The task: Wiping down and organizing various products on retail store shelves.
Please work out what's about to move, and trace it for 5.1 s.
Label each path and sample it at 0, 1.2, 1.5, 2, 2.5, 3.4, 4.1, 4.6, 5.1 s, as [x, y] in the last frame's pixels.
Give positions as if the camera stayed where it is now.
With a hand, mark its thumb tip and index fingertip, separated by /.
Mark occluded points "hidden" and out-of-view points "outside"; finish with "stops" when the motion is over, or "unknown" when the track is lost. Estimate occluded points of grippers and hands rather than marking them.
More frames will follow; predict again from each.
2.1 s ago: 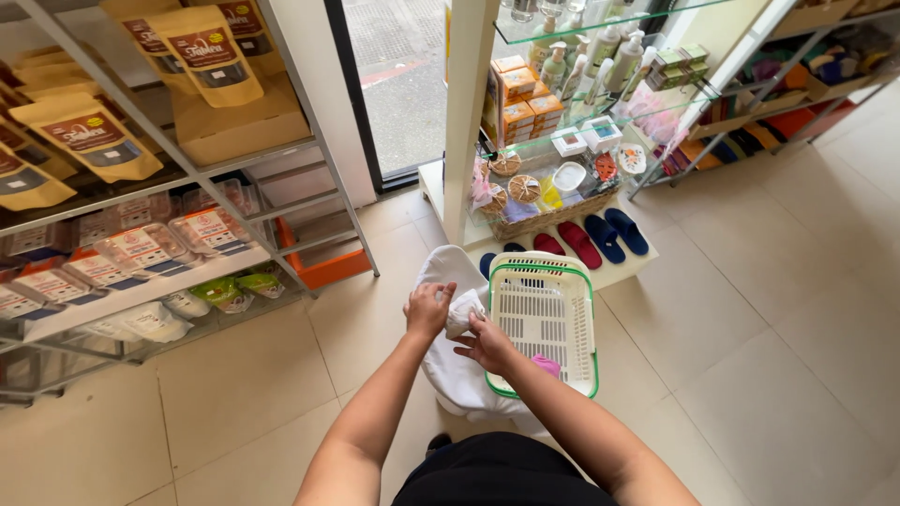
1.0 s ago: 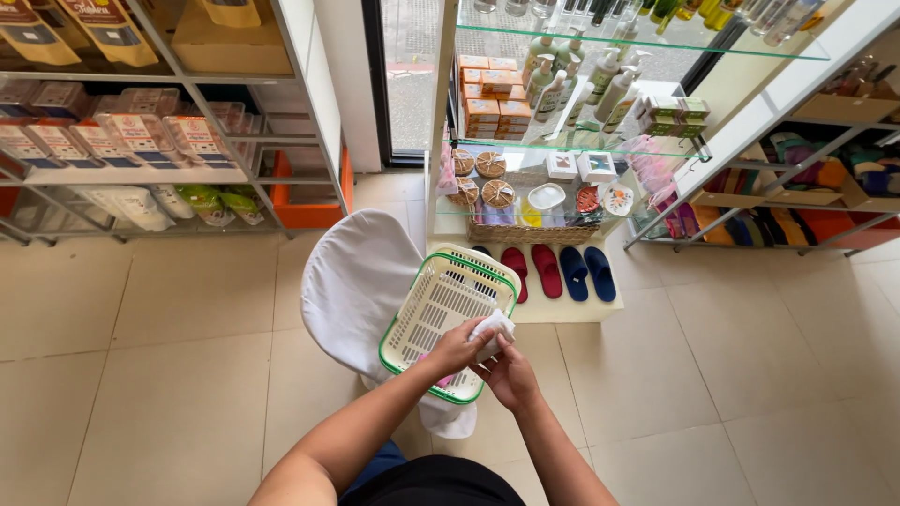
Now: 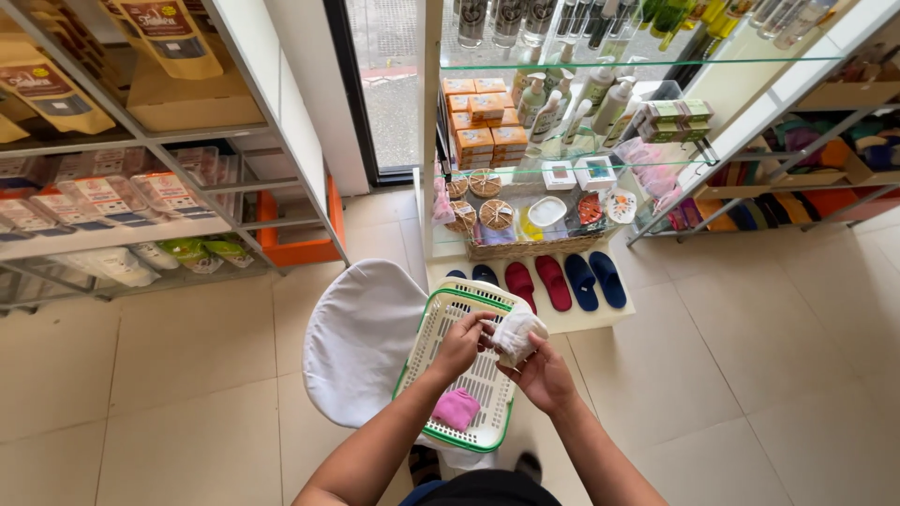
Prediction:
white cleaning cloth: [516, 337] [581, 289] [620, 292] [639, 296] [621, 274] [594, 185] [643, 119] [661, 79] [646, 88]
left hand: [480, 322]/[494, 319] [574, 273]/[569, 282] [635, 278]/[620, 282] [642, 268]/[635, 278] [606, 249]/[597, 239] [606, 183]/[598, 173] [638, 119]/[653, 95] [673, 58]/[651, 45] [666, 60]/[634, 27]
right hand: [534, 335]/[511, 325] [618, 317]/[600, 310] [633, 303]/[617, 296] [642, 289]/[632, 287] [641, 262]/[626, 260] [607, 174]/[597, 172] [682, 95]/[671, 94] [686, 14]/[681, 9] [649, 20]/[653, 15]

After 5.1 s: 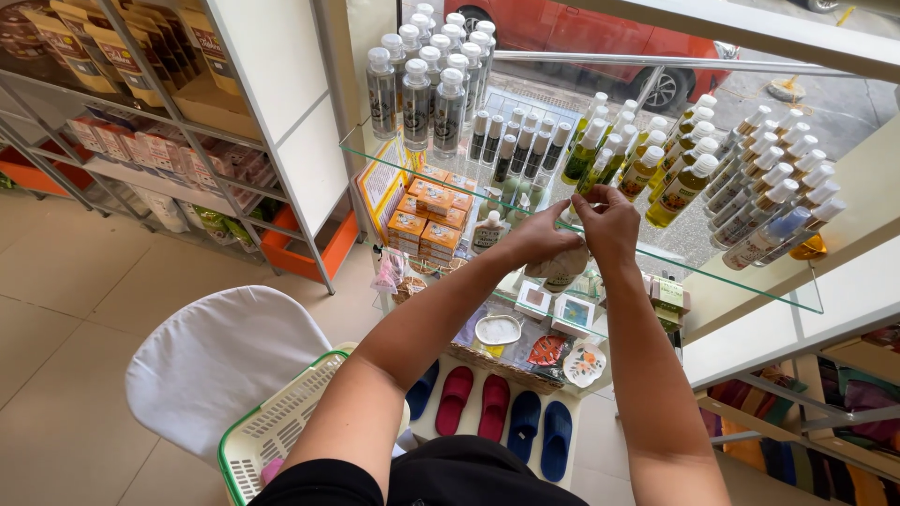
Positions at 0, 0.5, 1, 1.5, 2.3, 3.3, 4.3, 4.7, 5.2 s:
white cleaning cloth: [561, 260] [565, 264] [564, 267] [566, 266] [561, 269] [442, 315] [425, 383] [431, 490] outside
left hand: [579, 241]/[572, 197] [592, 245]/[581, 199] [591, 247]/[578, 198] [592, 246]/[576, 197] [578, 253]/[567, 205] [427, 285]/[437, 274] [426, 357]/[432, 360] [427, 505]/[432, 464] outside/[376, 482]
right hand: [575, 196]/[589, 192] [581, 195]/[597, 191] [583, 195]/[594, 194] [585, 196]/[596, 192] [594, 206]/[609, 194] [461, 325]/[456, 321] [447, 413]/[456, 404] [455, 493]/[427, 478] outside/[392, 505]

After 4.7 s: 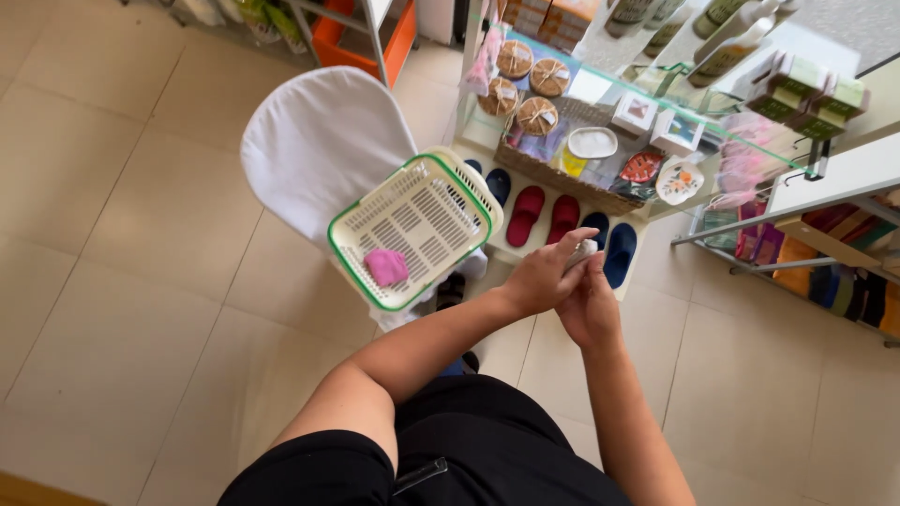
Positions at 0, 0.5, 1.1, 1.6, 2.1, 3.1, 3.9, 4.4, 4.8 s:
white cleaning cloth: [581, 254] [522, 289] [418, 233] [416, 227] [436, 165] [441, 89] [422, 103] [427, 123] [462, 136]
left hand: [584, 264]/[592, 229] [524, 281]/[529, 245] [393, 223]/[400, 197] [406, 233]/[407, 192] [433, 163]/[440, 152] [441, 72]/[455, 71] [418, 85]/[431, 90] [429, 106]/[440, 110] [464, 118]/[476, 99]
right hand: [600, 259]/[566, 248] [539, 283]/[525, 272] [436, 230]/[443, 219] [434, 226]/[435, 218] [455, 156]/[449, 146] [466, 88]/[457, 78] [446, 103]/[443, 95] [446, 119]/[445, 110] [473, 137]/[475, 125]

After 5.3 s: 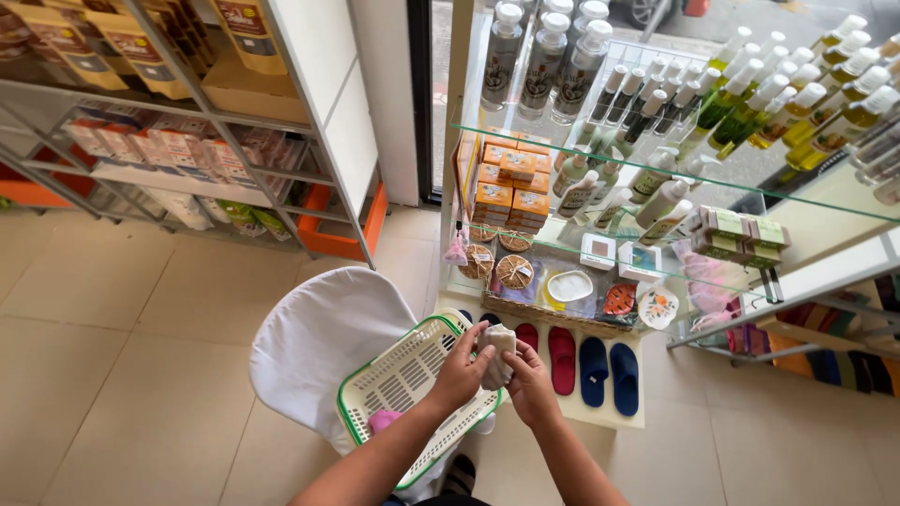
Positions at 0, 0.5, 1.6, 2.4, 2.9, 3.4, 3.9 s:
white cleaning cloth: [495, 353] [501, 307] [383, 257] [443, 268] [444, 269] [435, 232] [438, 260]
clear bottle with white cap: [501, 59] [501, 59] [517, 57] [504, 64] [503, 68] [492, 121] [464, 202]
left hand: [490, 349]/[486, 323] [505, 295]/[506, 287] [383, 236]/[394, 234] [445, 252]/[458, 242] [446, 248]/[457, 241] [428, 212]/[437, 205] [434, 235]/[437, 206]
right hand: [510, 351]/[508, 338] [519, 316]/[512, 293] [520, 32]/[566, 11] [491, 60]/[528, 47] [492, 70]/[525, 49] [497, 109]/[517, 95] [502, 179]/[495, 170]

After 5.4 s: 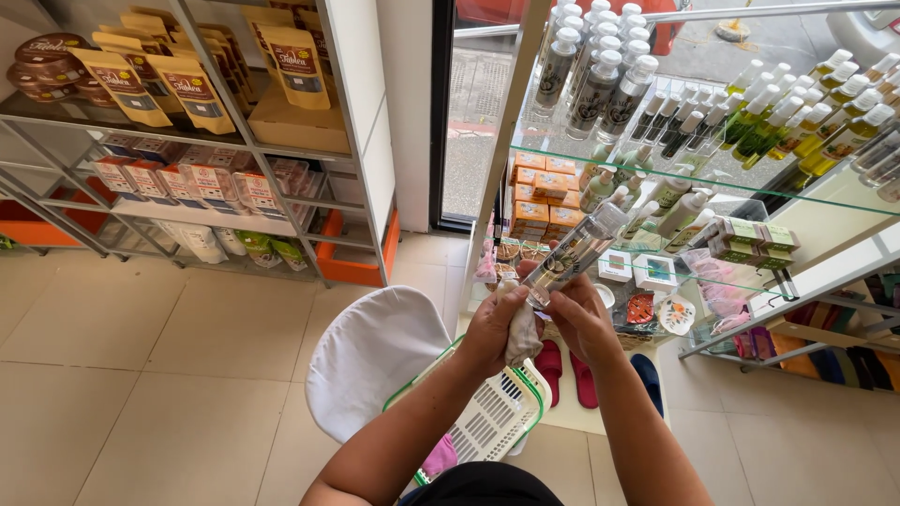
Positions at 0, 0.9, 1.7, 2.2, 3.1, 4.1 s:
white cleaning cloth: [520, 327] [520, 339] [515, 345] [505, 366] [489, 430] [442, 415]
clear bottle with white cap: [574, 252] [562, 264] [549, 272] [524, 288] [529, 374] [460, 374]
left hand: [519, 288]/[534, 293] [518, 300]/[531, 298] [520, 307]/[531, 289] [510, 328]/[523, 314] [503, 400]/[505, 383] [447, 414]/[455, 389]
right hand: [554, 296]/[549, 249] [543, 305]/[546, 263] [537, 318]/[543, 285] [526, 337]/[533, 309] [541, 372]/[538, 356] [458, 397]/[472, 377]

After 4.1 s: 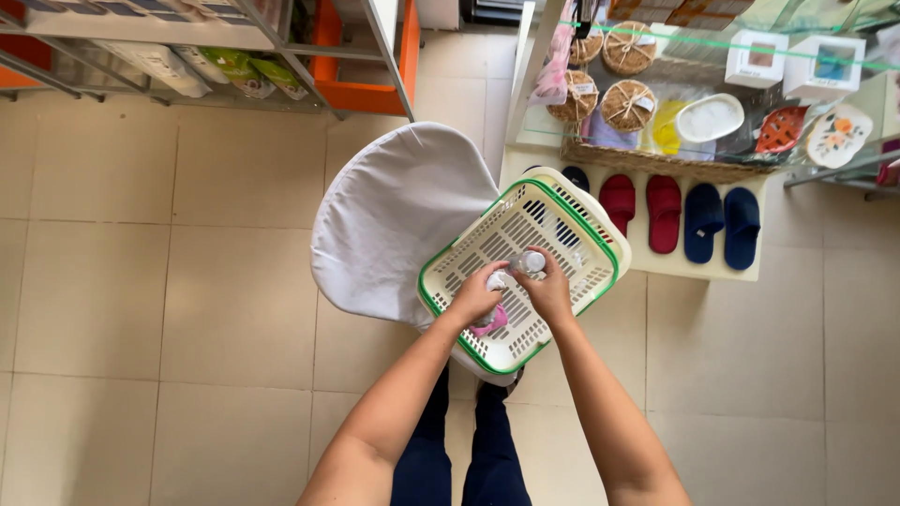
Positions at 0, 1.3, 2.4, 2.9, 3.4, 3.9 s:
white cleaning cloth: [492, 292] [483, 303] [617, 305] [718, 311] [691, 299] [683, 203]
clear bottle with white cap: [523, 267] [489, 277] hidden hidden hidden [510, 392]
left hand: [498, 292]/[507, 262] [491, 293]/[490, 268] [652, 257]/[661, 265] [781, 256]/[788, 241] [772, 256]/[801, 216] [787, 141]/[778, 121]
right hand: [512, 274]/[528, 249] [498, 285]/[515, 260] [658, 269]/[652, 242] [798, 242]/[786, 205] [794, 196]/[792, 150] [841, 92]/[842, 42]

